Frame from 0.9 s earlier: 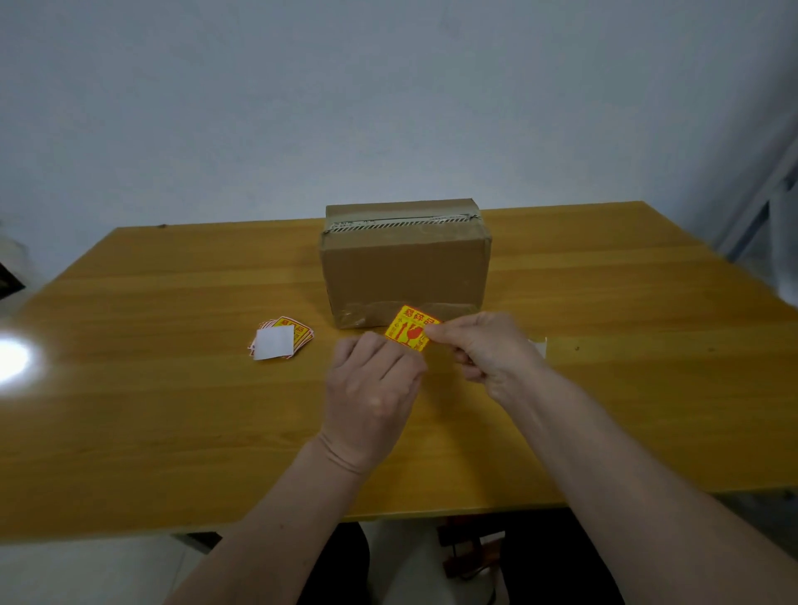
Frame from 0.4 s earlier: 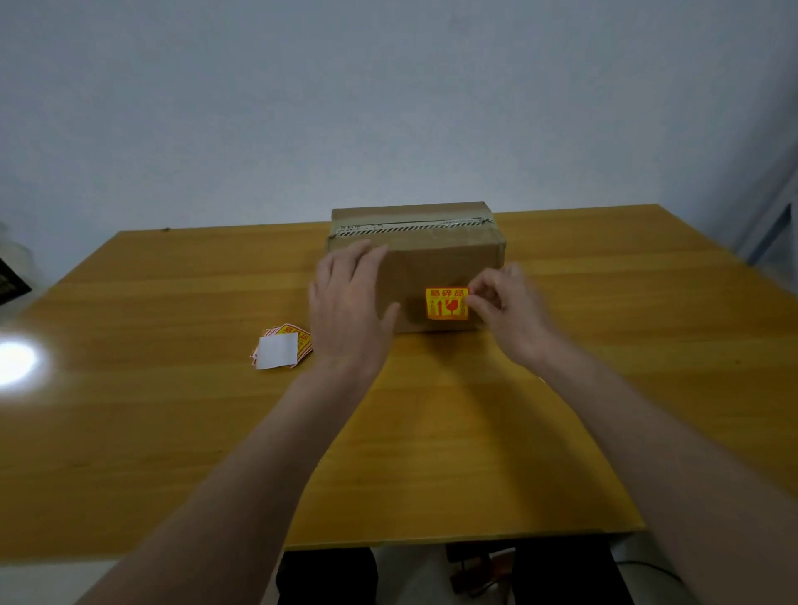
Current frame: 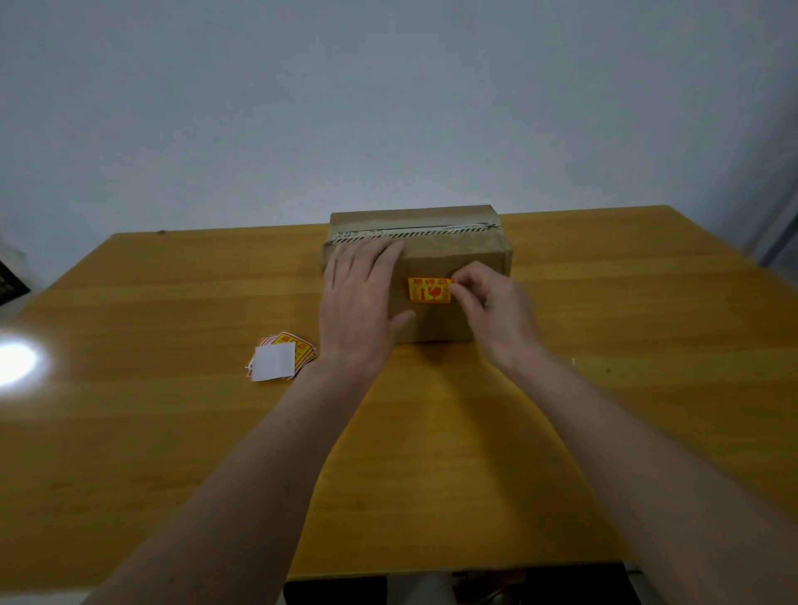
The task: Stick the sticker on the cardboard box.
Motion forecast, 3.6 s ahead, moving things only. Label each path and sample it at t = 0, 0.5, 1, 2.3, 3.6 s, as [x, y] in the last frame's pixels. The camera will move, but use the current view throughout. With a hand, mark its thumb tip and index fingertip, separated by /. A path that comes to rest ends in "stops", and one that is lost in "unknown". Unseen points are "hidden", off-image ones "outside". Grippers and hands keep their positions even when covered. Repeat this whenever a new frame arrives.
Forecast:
left hand: [408, 314]/[394, 244] [414, 297]/[387, 243] [420, 291]/[394, 249] [422, 289]/[398, 233] [427, 294]/[396, 237]
right hand: [451, 283]/[448, 286] [448, 282]/[451, 279] [449, 279]/[455, 276] [456, 285]/[488, 319] [428, 287]/[465, 222]

